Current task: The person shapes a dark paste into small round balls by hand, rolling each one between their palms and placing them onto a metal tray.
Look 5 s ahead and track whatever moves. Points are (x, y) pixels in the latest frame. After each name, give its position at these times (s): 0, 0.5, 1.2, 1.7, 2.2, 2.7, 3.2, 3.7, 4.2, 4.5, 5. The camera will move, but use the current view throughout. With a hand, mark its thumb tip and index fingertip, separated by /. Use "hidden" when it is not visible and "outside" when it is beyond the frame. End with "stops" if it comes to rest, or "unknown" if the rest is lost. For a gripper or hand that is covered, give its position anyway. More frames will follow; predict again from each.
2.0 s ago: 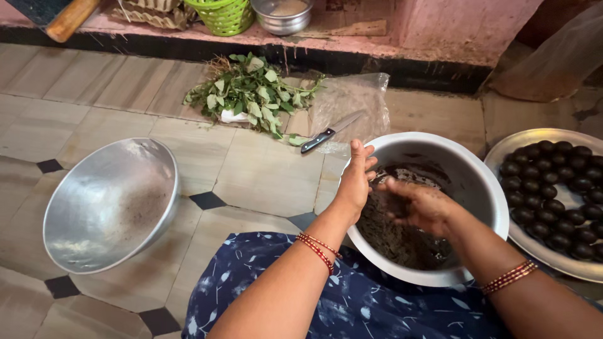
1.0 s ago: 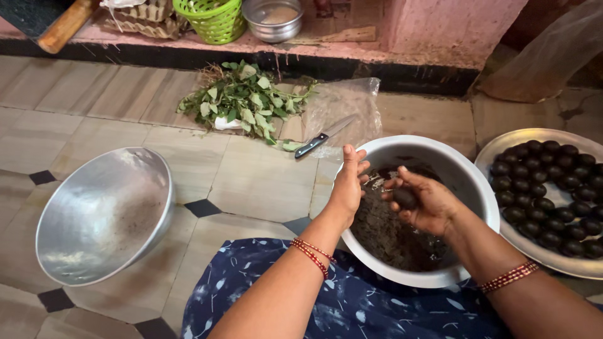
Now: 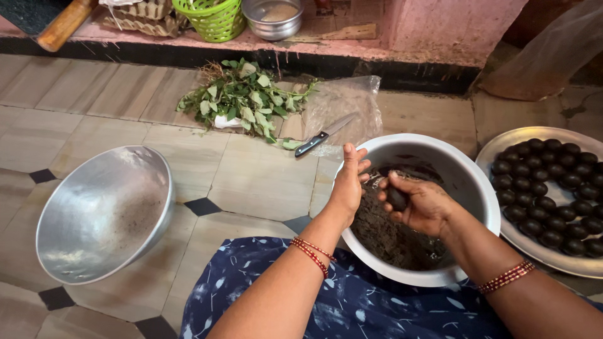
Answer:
dark paste ball: (397, 198) (388, 196) (406, 183) (402, 195) (416, 191) (393, 199) (406, 194) (419, 189) (413, 182) (418, 184) (427, 188)
right hand: (394, 172)/(386, 188) (391, 176)/(379, 187) (407, 154)/(388, 174) (401, 166)/(392, 189) (416, 152)/(415, 186) (393, 178)/(386, 185) (380, 197)/(375, 193) (412, 158)/(413, 179) (415, 155)/(399, 174) (421, 154)/(424, 184) (420, 146)/(426, 179)

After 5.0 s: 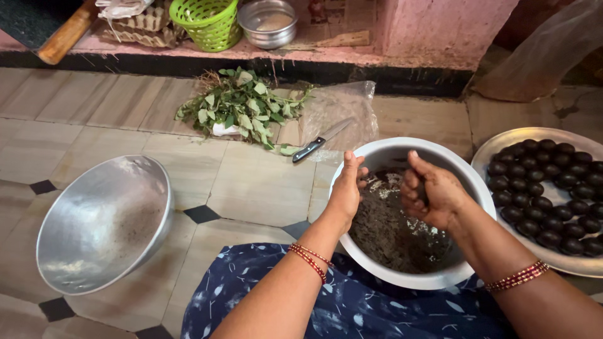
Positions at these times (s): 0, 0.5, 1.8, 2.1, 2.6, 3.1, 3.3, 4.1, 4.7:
dark paste ball: (420, 192) (412, 185) (414, 186) (419, 195) (418, 191) (409, 182) (418, 187) (405, 191) (417, 186)
right hand: (413, 152)/(419, 184) (418, 154)/(401, 176) (418, 154)/(399, 178) (409, 152)/(416, 187) (408, 152)/(413, 185) (417, 154)/(397, 175) (416, 149)/(419, 183) (411, 162)/(397, 183) (416, 150)/(410, 180)

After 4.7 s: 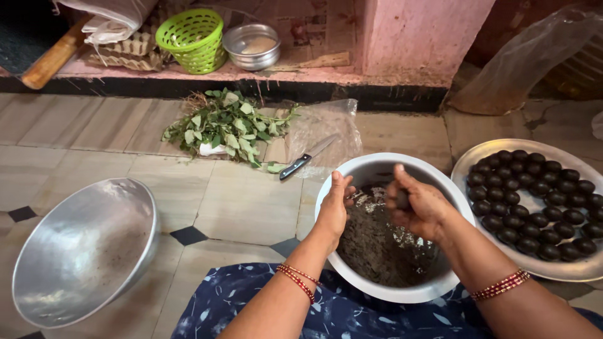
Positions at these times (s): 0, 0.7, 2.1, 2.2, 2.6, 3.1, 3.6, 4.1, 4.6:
dark paste ball: (402, 199) (395, 198) (467, 180) (472, 184) (433, 193) (422, 181) (412, 170) (401, 190) (419, 195)
aluminium pot of dark paste: (395, 228) (394, 226) (383, 217) (383, 217) (383, 217) (383, 217) (385, 221) (387, 227) (385, 233)
left hand: (335, 175)/(352, 178) (354, 182)/(354, 171) outside/(187, 331) outside/(254, 311) (426, 289)/(412, 259) (390, 265)/(368, 232) (336, 212)/(325, 186) (322, 216)/(316, 179) (315, 218)/(316, 188)
right hand: (399, 164)/(395, 192) (394, 170)/(386, 190) (484, 132)/(470, 164) (492, 130)/(477, 168) (437, 166)/(422, 170) (434, 150)/(438, 186) (437, 134)/(402, 160) (409, 165)/(397, 179) (415, 152)/(419, 183)

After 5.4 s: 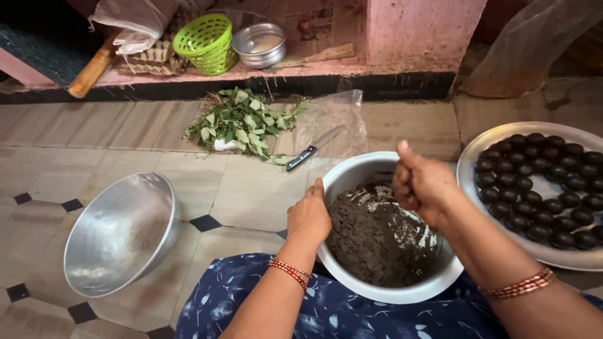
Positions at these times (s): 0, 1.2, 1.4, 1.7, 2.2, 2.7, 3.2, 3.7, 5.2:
dark paste ball: hidden (419, 182) (394, 182) (417, 165) (385, 181) (396, 191) (417, 181) (424, 149) (428, 180)
left hand: (317, 209)/(316, 177) (334, 199)/(311, 169) (327, 200)/(296, 162) (326, 199)/(292, 164) (327, 199)/(298, 165) (341, 195)/(339, 189) (369, 216)/(363, 213) (355, 217)/(358, 216) (377, 226)/(363, 225)
right hand: (402, 142)/(407, 175) (410, 143)/(414, 172) (394, 164)/(383, 173) (430, 133)/(406, 156) (388, 162)/(378, 170) (386, 158)/(391, 182) (410, 144)/(412, 170) (434, 120)/(407, 138) (425, 139)/(424, 170)

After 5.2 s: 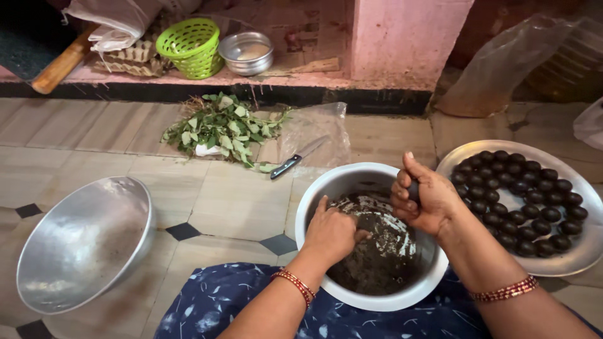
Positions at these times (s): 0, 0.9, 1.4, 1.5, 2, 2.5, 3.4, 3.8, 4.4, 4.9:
dark paste ball: (413, 191) (383, 184) (406, 194) (382, 190) (404, 193) (401, 188) (357, 226) (352, 230) (371, 222) (370, 226)
left hand: (362, 235)/(349, 234) (361, 241)/(354, 232) (350, 228)/(365, 222) (356, 233)/(370, 225) (355, 238)/(362, 212) (355, 204)/(349, 188) (297, 178)/(348, 185) (298, 176)/(360, 185) (310, 185)/(372, 184) (316, 190)/(367, 194)
right hand: (410, 152)/(409, 182) (398, 168)/(381, 177) (401, 152)/(399, 183) (396, 172)/(380, 183) (400, 151)/(401, 186) (399, 150)/(393, 182) (353, 189)/(370, 176) (350, 196)/(360, 188) (371, 162)/(385, 169) (372, 163)/(381, 173)

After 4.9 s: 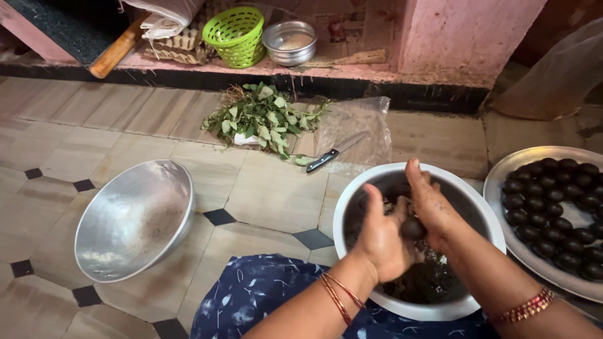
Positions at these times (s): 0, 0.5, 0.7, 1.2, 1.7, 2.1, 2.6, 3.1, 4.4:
dark paste ball: (412, 230) (410, 233) (388, 240) (387, 238) (390, 236) (387, 242) (389, 241) (383, 241) (392, 238)
left hand: (357, 188)/(410, 196) (369, 190)/(423, 196) (342, 180)/(407, 184) (339, 180)/(393, 185) (332, 182)/(389, 187) (350, 184)/(419, 189) (352, 180)/(418, 198) (336, 178)/(403, 179) (361, 185)/(419, 194)
right hand: (418, 164)/(425, 175) (415, 164)/(423, 174) (390, 200)/(390, 194) (387, 201)/(390, 189) (395, 196)/(393, 190) (394, 204)/(383, 197) (398, 203)/(391, 192) (386, 208)/(384, 192) (402, 187)/(402, 186)

